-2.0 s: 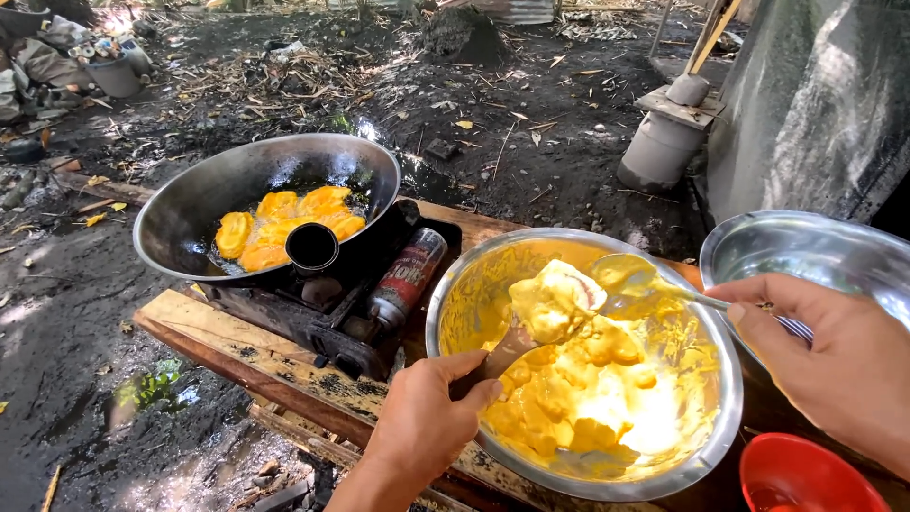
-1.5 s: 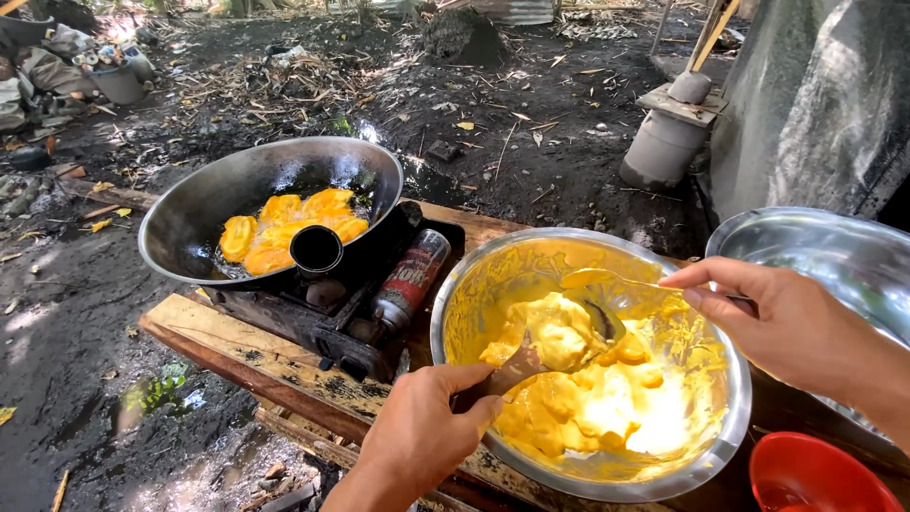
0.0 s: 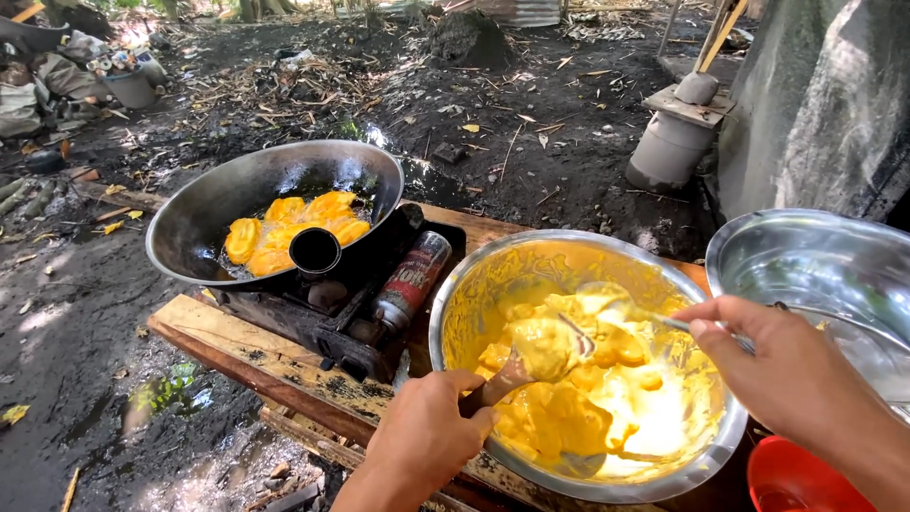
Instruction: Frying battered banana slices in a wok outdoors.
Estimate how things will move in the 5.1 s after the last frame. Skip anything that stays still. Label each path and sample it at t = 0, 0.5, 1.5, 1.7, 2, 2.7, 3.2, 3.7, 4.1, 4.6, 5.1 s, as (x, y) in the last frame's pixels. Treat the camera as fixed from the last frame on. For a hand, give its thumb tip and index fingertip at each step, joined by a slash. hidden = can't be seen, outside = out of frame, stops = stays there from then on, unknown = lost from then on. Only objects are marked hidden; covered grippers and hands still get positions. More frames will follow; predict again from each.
metal tongs: hidden (824, 372) (829, 375) (865, 313) (756, 264) (622, 366) (581, 355) (595, 367) (576, 372) (588, 370) (588, 362)
metal spoon: (651, 316) (661, 402) (657, 435) (657, 435) (657, 435) (649, 434) (644, 434) (663, 413) (695, 366) (717, 373) (725, 370)
flat brown spatula: (505, 378) (524, 397) (444, 447) (444, 447) (444, 447) (444, 447) (444, 447) (444, 447) hidden hidden hidden
raw batter-coated banana slice: (547, 346) (562, 379) (567, 396) (568, 400) (570, 407) hidden hidden hidden hidden hidden hidden
left hand: (491, 415)/(474, 384) (513, 413)/(487, 404) (586, 377)/(559, 336) (559, 378)/(536, 344) (521, 401)/(502, 375) (592, 351)/(617, 389) (589, 347)/(560, 373) (597, 357)/(581, 399) (585, 378)/(586, 391) (552, 332)/(601, 378) (554, 362)/(589, 366)
right hand: (696, 331)/(683, 323) (683, 402)/(675, 397) (804, 373)/(838, 384) (839, 326)/(870, 336) (778, 289)/(773, 292) (610, 403)/(592, 402) (662, 443)/(691, 447) (683, 419)/(694, 422) (752, 410)/(739, 384) (766, 417)/(751, 390) (781, 418)/(763, 390)

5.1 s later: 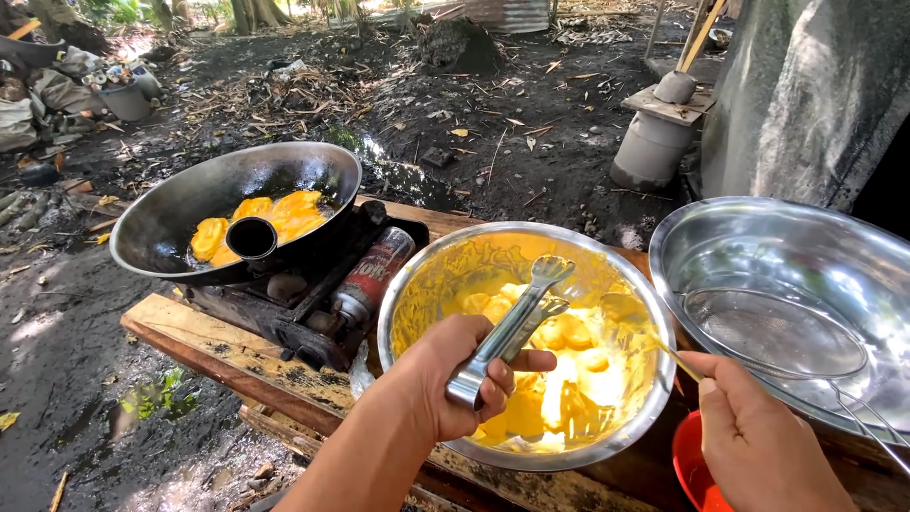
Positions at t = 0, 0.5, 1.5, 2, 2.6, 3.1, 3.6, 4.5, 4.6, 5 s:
metal tongs: (512, 330) (516, 336) (521, 341) (517, 341) (509, 340) (511, 346) (516, 349) (509, 348) (506, 341) (512, 352)
metal spoon: (657, 341) (609, 335) (619, 336) (581, 345) (604, 340) (611, 333) (616, 347) (630, 345) (633, 352) (633, 345)
left hand: (493, 336)/(527, 340) (505, 344)/(548, 366) (504, 350)/(544, 363) (502, 344)/(538, 355) (493, 348)/(529, 353) (492, 350)/(532, 367) (499, 354)/(533, 360) (490, 347)/(525, 355) stops
right hand: (702, 382)/(691, 359) (652, 387)/(634, 337) (653, 386)/(630, 334) (623, 399)/(594, 342) (652, 407)/(625, 349) (647, 390)/(626, 331) (653, 401)/(629, 348) (664, 394)/(644, 348) (677, 402)/(656, 364) (673, 399)/(657, 355)

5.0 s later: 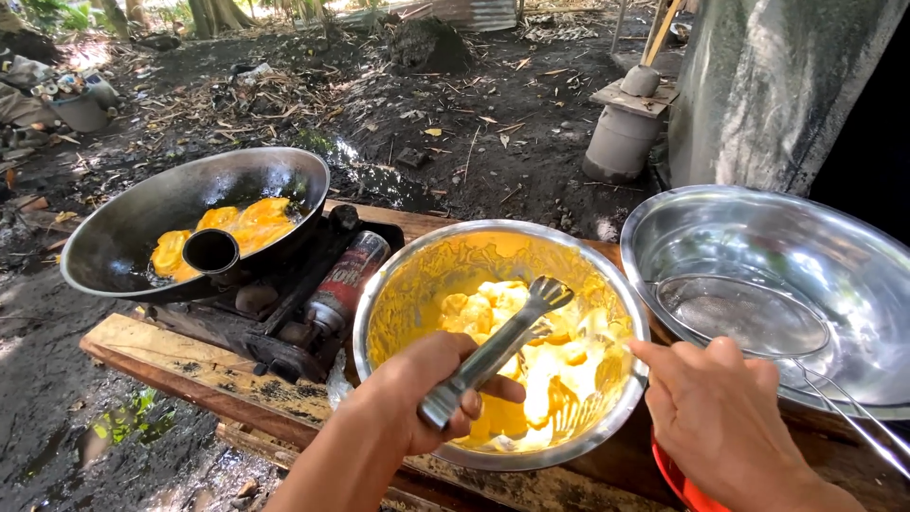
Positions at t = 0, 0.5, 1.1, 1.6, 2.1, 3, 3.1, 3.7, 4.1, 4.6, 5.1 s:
metal tongs: (496, 351) (489, 339) (483, 356) (486, 362) (489, 361) (487, 367) (485, 368) (469, 329) (475, 342) (467, 331) (478, 318)
metal spoon: (614, 338) (629, 312) (624, 351) (606, 352) (601, 350) (598, 348) (607, 339) (649, 333) (621, 345) (607, 386) (587, 422)
left hand: (470, 350)/(506, 357) (482, 340)/(453, 346) (454, 345)/(473, 338) (453, 351)/(479, 344) (455, 348)/(482, 343) (454, 371)/(485, 346) (461, 363)/(480, 346) (441, 375)/(481, 391) (473, 368)/(503, 377) (471, 356)/(497, 357) (475, 310)/(488, 347)
right hand: (654, 390)/(638, 347) (662, 367)/(652, 328) (668, 396)/(645, 359) (661, 407)/(630, 367) (657, 406)/(627, 362) (660, 383)/(621, 353) (667, 379)/(631, 348) (705, 363)/(674, 345) (663, 401)/(639, 350) (631, 412)/(618, 378) (502, 285)/(488, 354)

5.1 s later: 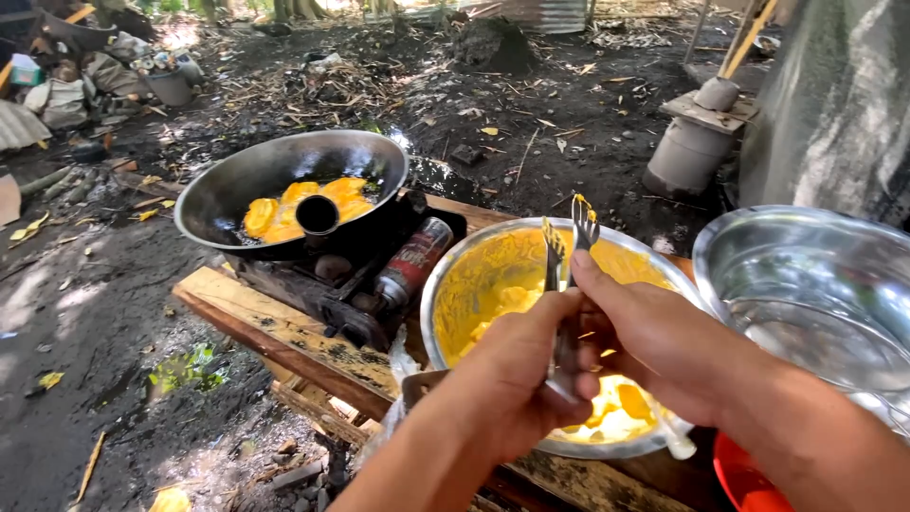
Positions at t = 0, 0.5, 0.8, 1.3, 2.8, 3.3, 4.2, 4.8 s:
metal tongs: (567, 299) (493, 140) (450, 114) (360, 129) (320, 165) (322, 158) (337, 159) (323, 153)
left hand: (570, 290)/(580, 324) (349, 219)/(350, 278) (95, 191)/(109, 226) (93, 257)/(109, 244) (15, 210)/(63, 209) (10, 207)/(55, 224) (16, 200)/(65, 217) (14, 196)/(75, 208)
right hand: (591, 271)/(567, 336) (481, 119)/(474, 150) (444, 117)/(467, 128) (353, 138)/(389, 129) (309, 157)/(339, 173) (312, 156)/(346, 171) (336, 156)/(361, 164) (321, 153)/(349, 161)

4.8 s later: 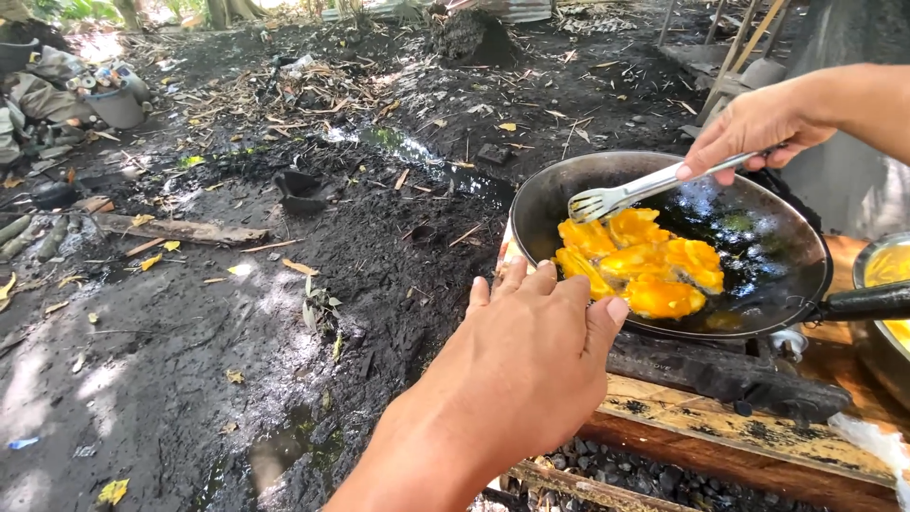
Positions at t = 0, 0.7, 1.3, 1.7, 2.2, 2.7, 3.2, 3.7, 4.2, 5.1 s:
metal tongs: (665, 179) (685, 203) (684, 183) (686, 161) (629, 174) (608, 167) (619, 189) (640, 191) (656, 192) (756, 177)
left hand: (609, 304)/(574, 301) (604, 300)/(569, 309) (620, 299)/(587, 304) (623, 301)/(595, 313) (623, 306)/(590, 316) (619, 308)/(583, 322) (618, 314)/(565, 291) (593, 296)/(530, 231) (614, 310)/(541, 250) (805, 295)/(677, 259)
right hand: (693, 181)/(700, 185) (705, 200)/(720, 205) (800, 163)/(823, 167) (769, 96)/(805, 88) (633, 174)/(665, 153) (605, 171)/(641, 152) (625, 191)/(645, 184) (637, 192)/(675, 177) (655, 189)/(697, 178) (758, 172)/(795, 193)

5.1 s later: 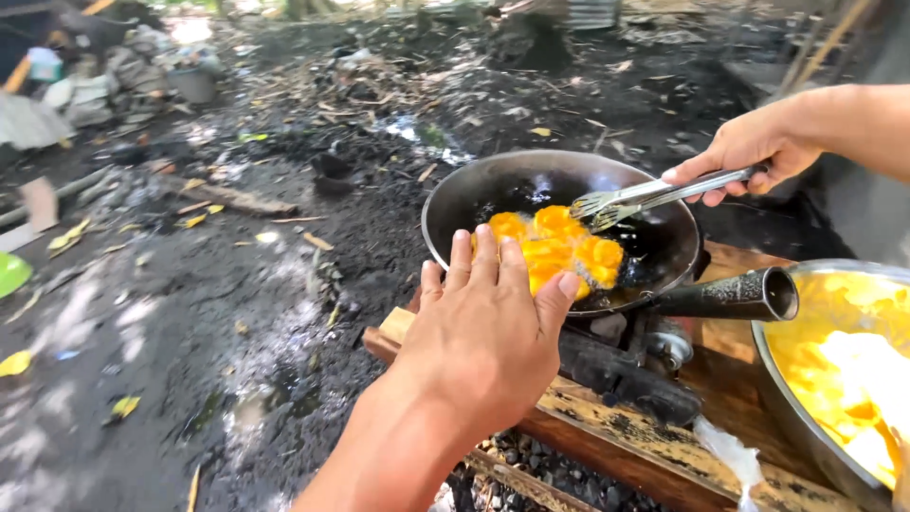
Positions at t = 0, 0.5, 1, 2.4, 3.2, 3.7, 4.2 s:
metal tongs: (668, 191) (647, 191) (647, 164) (646, 184) (634, 181) (618, 168) (620, 173)
golden banana fritter: (557, 222) (565, 223) (567, 208) (564, 225) (575, 215) (570, 224) (570, 224)
left hand: (563, 281)/(502, 245) (591, 264)/(511, 232) (593, 266)/(521, 236) (601, 277)/(527, 245) (596, 270)/(521, 239) (586, 268)/(516, 243) (584, 270)/(514, 241)
right hand: (670, 186)/(705, 209) (653, 186)/(687, 205) (654, 161)/(670, 161) (661, 191)/(653, 168) (655, 179)/(657, 157) (626, 173)/(634, 164) (632, 181)/(628, 154)

